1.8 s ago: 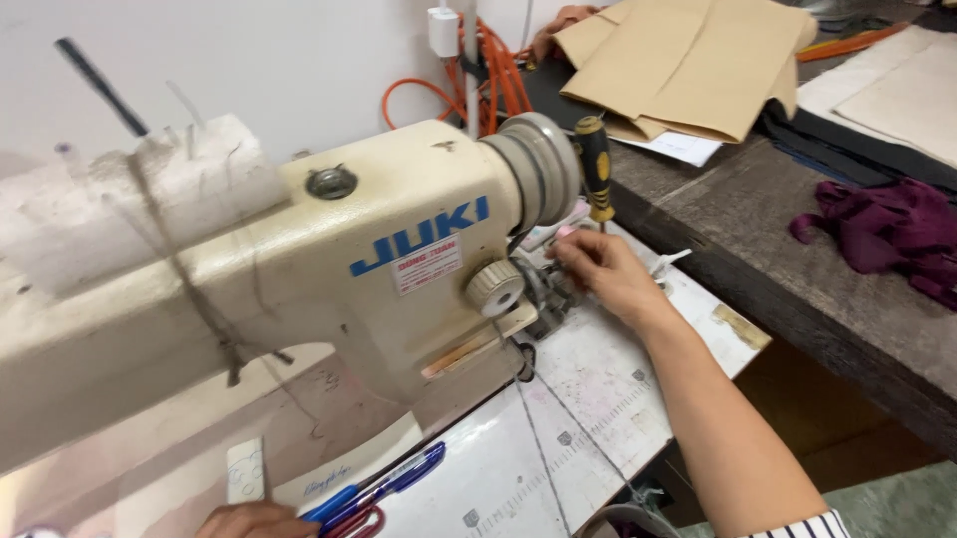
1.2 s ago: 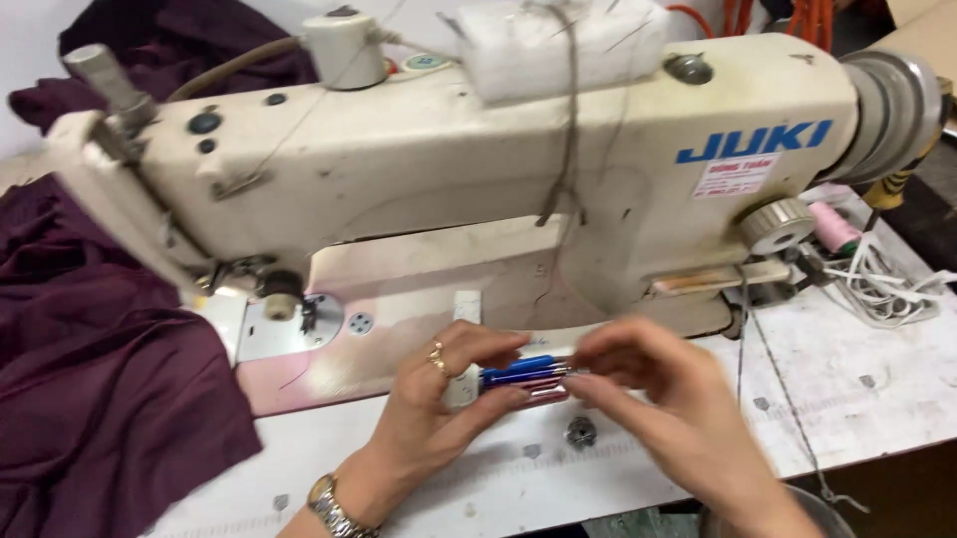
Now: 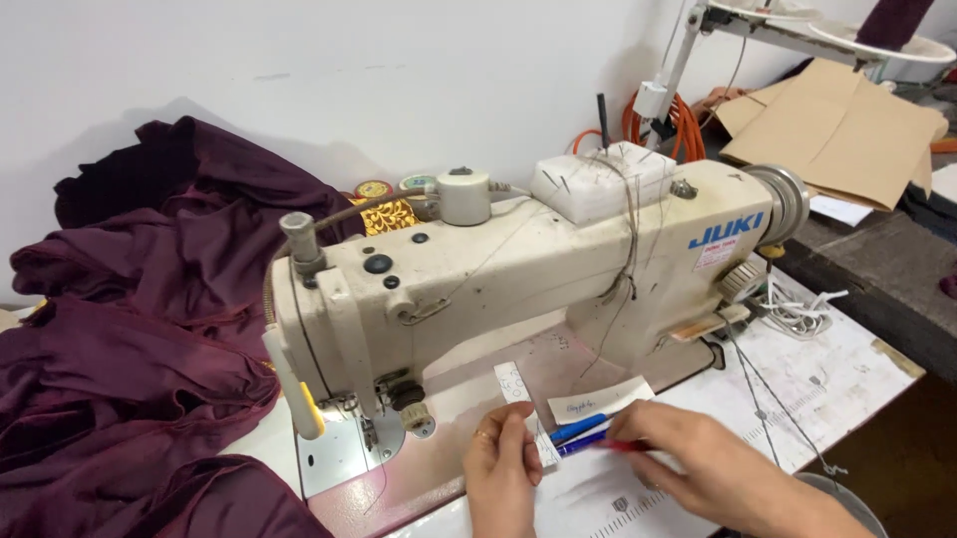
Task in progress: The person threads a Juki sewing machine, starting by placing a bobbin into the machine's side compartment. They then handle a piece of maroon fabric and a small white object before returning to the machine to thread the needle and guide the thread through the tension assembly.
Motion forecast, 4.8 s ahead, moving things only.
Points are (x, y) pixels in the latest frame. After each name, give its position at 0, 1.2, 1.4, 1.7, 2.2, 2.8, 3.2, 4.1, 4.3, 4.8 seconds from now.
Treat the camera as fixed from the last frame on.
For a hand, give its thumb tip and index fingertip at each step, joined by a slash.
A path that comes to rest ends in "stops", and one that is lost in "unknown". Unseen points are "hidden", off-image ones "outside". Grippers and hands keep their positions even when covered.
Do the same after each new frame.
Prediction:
red thread snips: (625, 444) (645, 431) (646, 431) (664, 382) (664, 356) (725, 351) (719, 399) (635, 421) (618, 409) (625, 400)
left hand: (514, 419)/(531, 411) (601, 455)/(603, 471) (600, 449)/(602, 467) (600, 454)/(602, 469) (603, 452)/(606, 463) (594, 449)/(598, 467) (586, 443)/(594, 462) (590, 449)/(592, 471) (583, 446)/(594, 472) (547, 422)/(588, 458)
right hand: (625, 455)/(613, 447) (625, 457)/(604, 453) (618, 457)/(611, 461) (628, 395)/(610, 388) (626, 374)/(623, 379) (693, 366)/(694, 378) (736, 384)/(681, 405) (605, 439)/(579, 432) (584, 431)/(594, 445) (589, 418)/(595, 428)

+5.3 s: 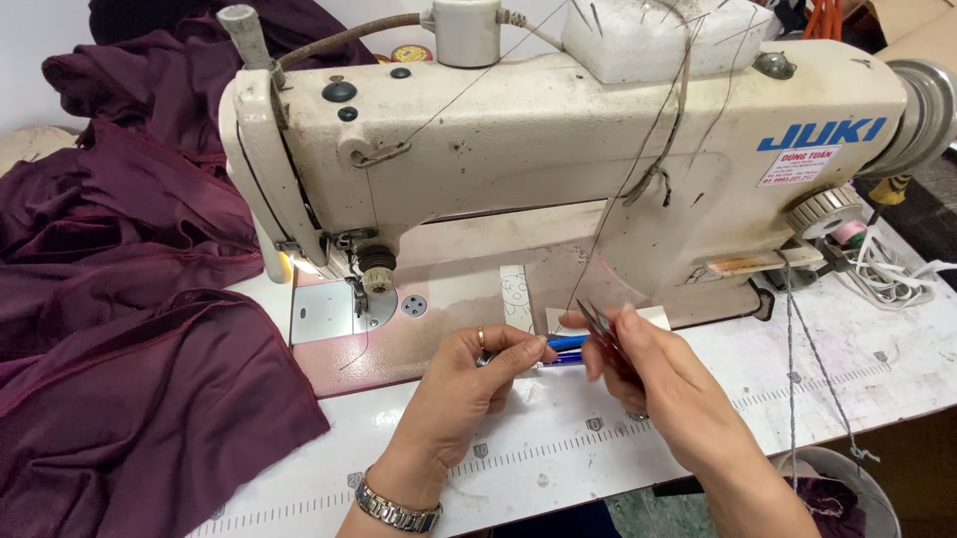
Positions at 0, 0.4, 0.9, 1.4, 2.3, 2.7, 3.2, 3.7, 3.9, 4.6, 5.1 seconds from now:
red thread snips: (606, 338) (585, 350) (579, 350) (598, 352) (684, 311) stops
metal bobbin: (483, 359) (485, 357) (484, 356) (482, 358) (487, 358) (485, 367) (563, 323) (561, 326) (559, 326) (560, 328) (568, 328)
left hand: (542, 343)/(552, 357) (545, 340)/(555, 353) (543, 340)/(550, 353) (541, 340)/(545, 358) (495, 314)/(499, 316) (504, 317)/(502, 329) (519, 321)/(525, 321) (537, 335)/(542, 317) (541, 334)/(546, 314) (543, 337)/(552, 312) (543, 335)/(544, 327)
right hand: (623, 305)/(560, 332) (577, 354)/(557, 364) (568, 350)/(551, 365) (588, 356)/(574, 369) (507, 367)/(500, 343) (484, 381)/(482, 355) (567, 335)/(560, 304) (571, 341)/(566, 309) (568, 344)/(563, 311) (563, 349)/(564, 317) (571, 346)/(572, 316)

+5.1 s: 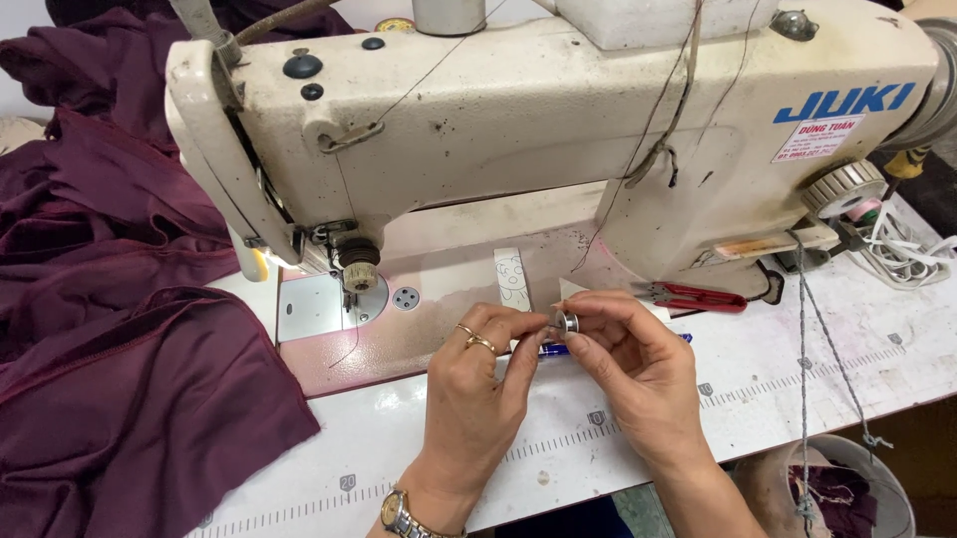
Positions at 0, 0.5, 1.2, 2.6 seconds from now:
left hand: (540, 331)/(541, 322) (537, 331)/(540, 319) (547, 336)/(551, 322) (556, 341)/(556, 318)

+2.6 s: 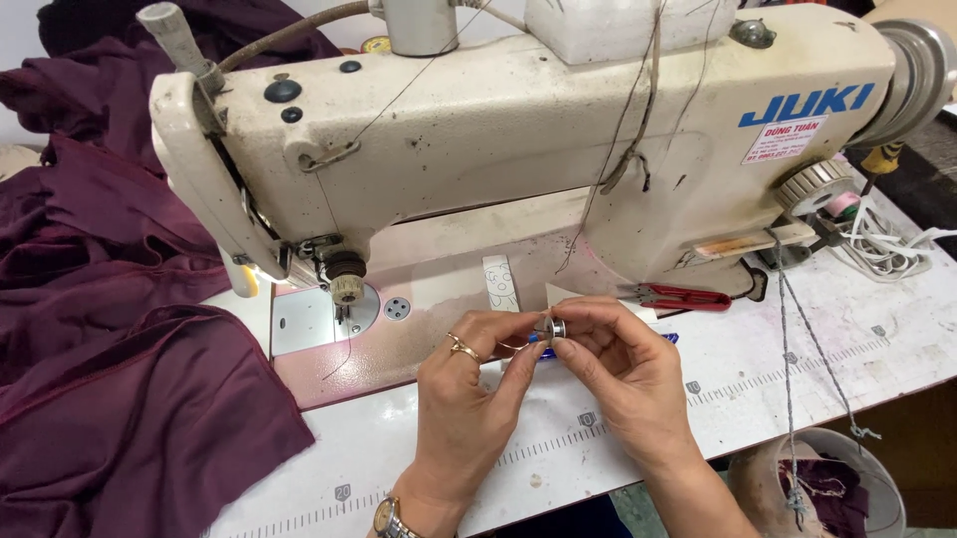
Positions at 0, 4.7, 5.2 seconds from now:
metal bobbin: (555, 327) (908, 182) outside
right hand: (558, 347)/(558, 316) (933, 176)/(917, 171) outside

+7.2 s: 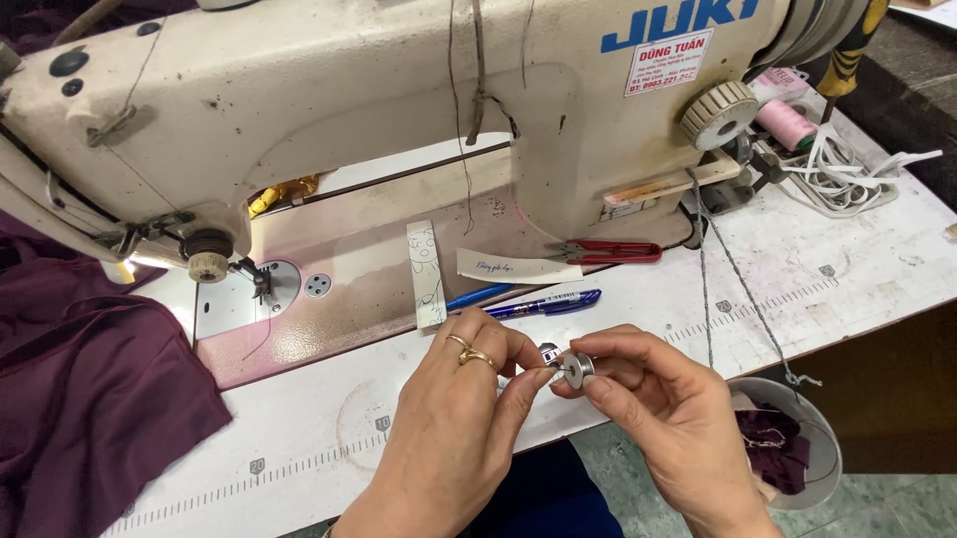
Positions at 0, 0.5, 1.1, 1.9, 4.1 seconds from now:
metal bobbin: (576, 369) (584, 375) (583, 376) (595, 372) (762, 129)
short dark piece of cord: (559, 368) (559, 377) (559, 388) hidden hidden
left hand: (543, 369)/(531, 366) (554, 377)/(548, 368) (559, 394)/(560, 382) (559, 375)/(565, 366) unknown
right hand: (586, 386)/(575, 349) (587, 398)/(591, 356) (589, 401)/(600, 365) (600, 394)/(604, 358) (768, 129)/(772, 114)

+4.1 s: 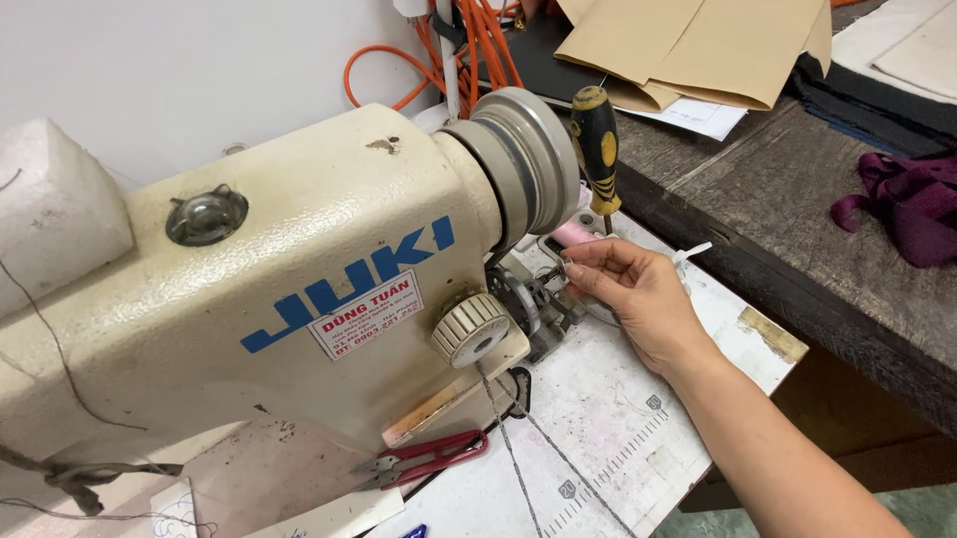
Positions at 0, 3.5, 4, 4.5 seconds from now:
right hand: (567, 272)/(567, 252) (524, 347)/(543, 255) (527, 341)/(547, 253) (512, 354)/(528, 246)

